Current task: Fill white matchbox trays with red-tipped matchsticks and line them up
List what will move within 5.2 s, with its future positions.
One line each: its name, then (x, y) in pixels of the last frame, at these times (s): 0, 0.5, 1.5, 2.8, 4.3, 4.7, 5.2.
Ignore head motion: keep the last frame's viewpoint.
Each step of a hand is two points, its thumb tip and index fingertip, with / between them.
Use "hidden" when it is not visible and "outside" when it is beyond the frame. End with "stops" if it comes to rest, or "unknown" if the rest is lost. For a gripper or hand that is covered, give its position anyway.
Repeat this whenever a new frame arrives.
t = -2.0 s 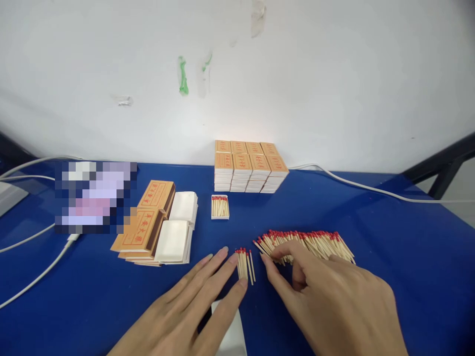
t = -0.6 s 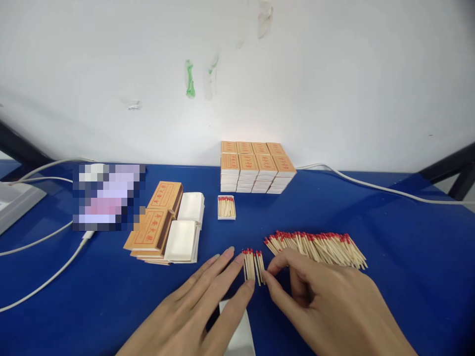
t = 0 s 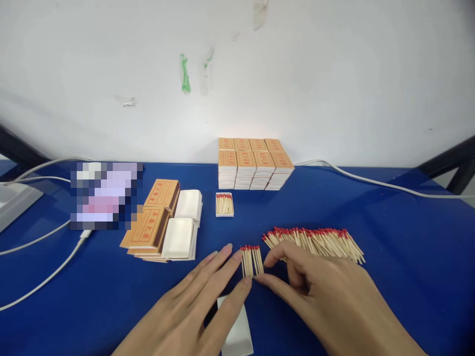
red-tipped matchstick: hidden hidden hidden (264, 251) (257, 258) hidden hidden
left hand: (229, 333)/(248, 281) (231, 328)/(246, 282) (225, 318)/(248, 282) (219, 312)/(249, 287) (222, 310)/(246, 282) (225, 324)/(245, 286) (229, 326)/(247, 286)
right hand: (262, 271)/(272, 271) (270, 261)/(266, 264) (273, 257)/(265, 250) (275, 257)/(284, 273) (260, 266)/(269, 281) (266, 262)/(276, 280) (268, 259)/(272, 271)

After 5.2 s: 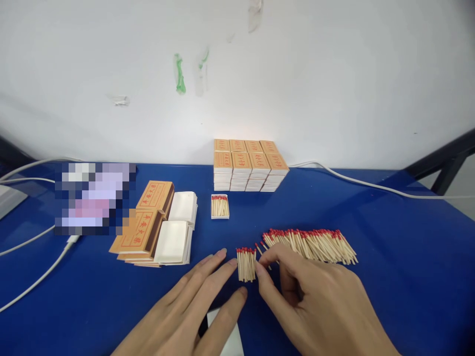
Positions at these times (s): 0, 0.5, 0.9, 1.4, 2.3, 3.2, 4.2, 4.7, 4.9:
red-tipped matchstick: (260, 252) (262, 254) (257, 263) hidden hidden hidden hidden hidden hidden
red-tipped matchstick: hidden hidden hidden hidden (262, 255) (255, 263) hidden hidden hidden
left hand: (224, 333)/(243, 290) (221, 335)/(244, 295) (216, 328)/(244, 299) (217, 330)/(245, 298) (224, 331)/(245, 296) (222, 323)/(247, 295) (228, 342)/(245, 297) (238, 350)/(247, 285) outside/(247, 288)
right hand: (264, 261)/(267, 274) (282, 257)/(279, 270) (265, 263)/(271, 275) (277, 253)/(274, 262) (284, 255)/(281, 269) (264, 260)/(269, 277) (269, 252)/(269, 265) (267, 255)/(266, 268) (275, 249)/(276, 263)

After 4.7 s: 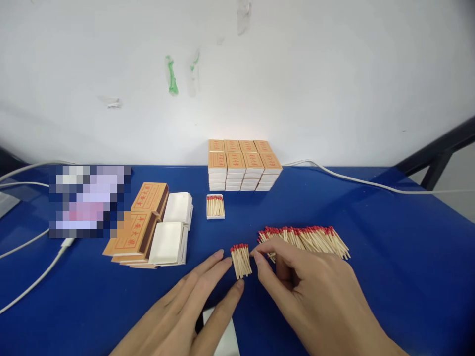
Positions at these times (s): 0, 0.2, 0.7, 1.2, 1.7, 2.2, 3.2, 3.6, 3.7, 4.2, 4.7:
red-tipped matchstick: hidden hidden (275, 260) (272, 257) (277, 258) (258, 247) hidden hidden hidden hidden hidden
red-tipped matchstick: hidden hidden hidden hidden hidden hidden (260, 243) (258, 248) (257, 248) (261, 256) (258, 257)
left hand: (233, 346)/(242, 282) outside/(242, 285) (226, 341)/(238, 281) (225, 345)/(236, 282) (223, 340)/(234, 286) outside/(236, 288) outside/(237, 290) (232, 351)/(237, 291) outside/(238, 288) stops
right hand: (261, 252)/(261, 265) (269, 246)/(270, 260) (286, 257)/(280, 263) (279, 250)/(282, 260) (283, 255)/(276, 265) (263, 243)/(273, 260) (281, 245)/(278, 257) (280, 251)/(277, 262) (278, 251)/(277, 265) (272, 250)/(278, 269) (277, 251)/(279, 266)

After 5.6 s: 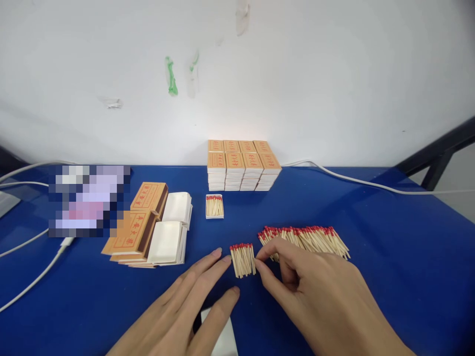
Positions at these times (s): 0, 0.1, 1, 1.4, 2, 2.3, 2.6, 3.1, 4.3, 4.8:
red-tipped matchstick: hidden hidden (262, 244) (261, 247) (260, 250) (252, 250) (248, 250) (253, 257) hidden hidden
left hand: (233, 351)/(236, 289) outside/(234, 289) (228, 348)/(235, 290) outside/(236, 289) (233, 350)/(235, 287) (221, 327)/(236, 286) (219, 331)/(234, 290) (229, 343)/(237, 288) outside/(234, 291) outside/(235, 290)
right hand: (268, 255)/(268, 267) (267, 256)/(267, 266) (285, 248)/(278, 256) (280, 253)/(277, 263) (278, 257)/(280, 268) (265, 257)/(273, 276) (260, 257)/(266, 274) (267, 261)/(276, 281) (280, 247)/(279, 256) (286, 254)/(281, 256)

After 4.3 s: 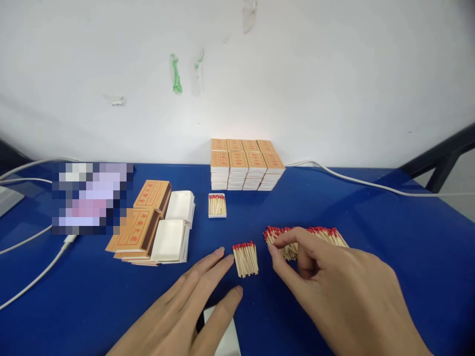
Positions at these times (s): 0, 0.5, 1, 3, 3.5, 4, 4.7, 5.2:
red-tipped matchstick: hidden hidden hidden (266, 246) (267, 250) (258, 243) (244, 260) hidden
left hand: outside/(236, 291) outside/(237, 289) (235, 347)/(238, 286) (233, 346)/(235, 273) unknown
right hand: (283, 247)/(282, 256) (289, 254)/(284, 256) (282, 260)/(282, 270) (274, 248)/(277, 257) (290, 256)/(288, 269) (270, 248)/(278, 263) (263, 259)/(265, 274) (272, 250)/(274, 263)

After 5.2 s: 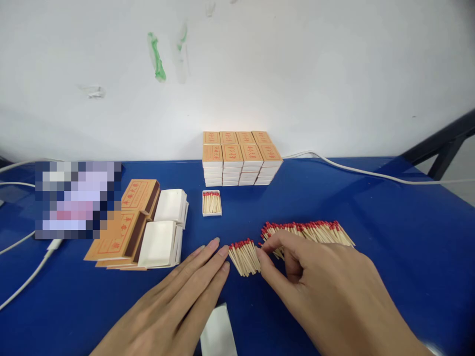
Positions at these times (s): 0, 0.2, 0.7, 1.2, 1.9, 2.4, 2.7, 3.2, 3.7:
red-tipped matchstick: hidden hidden (269, 251) (252, 257) hidden hidden hidden hidden hidden
red-tipped matchstick: hidden hidden hidden hidden (265, 245) (257, 246) (249, 256) hidden hidden
left hand: outside/(228, 276) outside/(230, 274) (204, 341)/(226, 280) (242, 345)/(242, 274) (199, 331)/(237, 283) outside/(236, 283) (214, 352)/(237, 286) outside/(235, 288) (209, 342)/(235, 284)
right hand: (269, 248)/(272, 262) (267, 253)/(270, 267) (286, 251)/(284, 257) (266, 253)/(271, 269) (287, 250)/(283, 259) (275, 249)/(276, 264) (254, 251)/(262, 268) (288, 247)/(285, 257) (282, 254)/(279, 267)

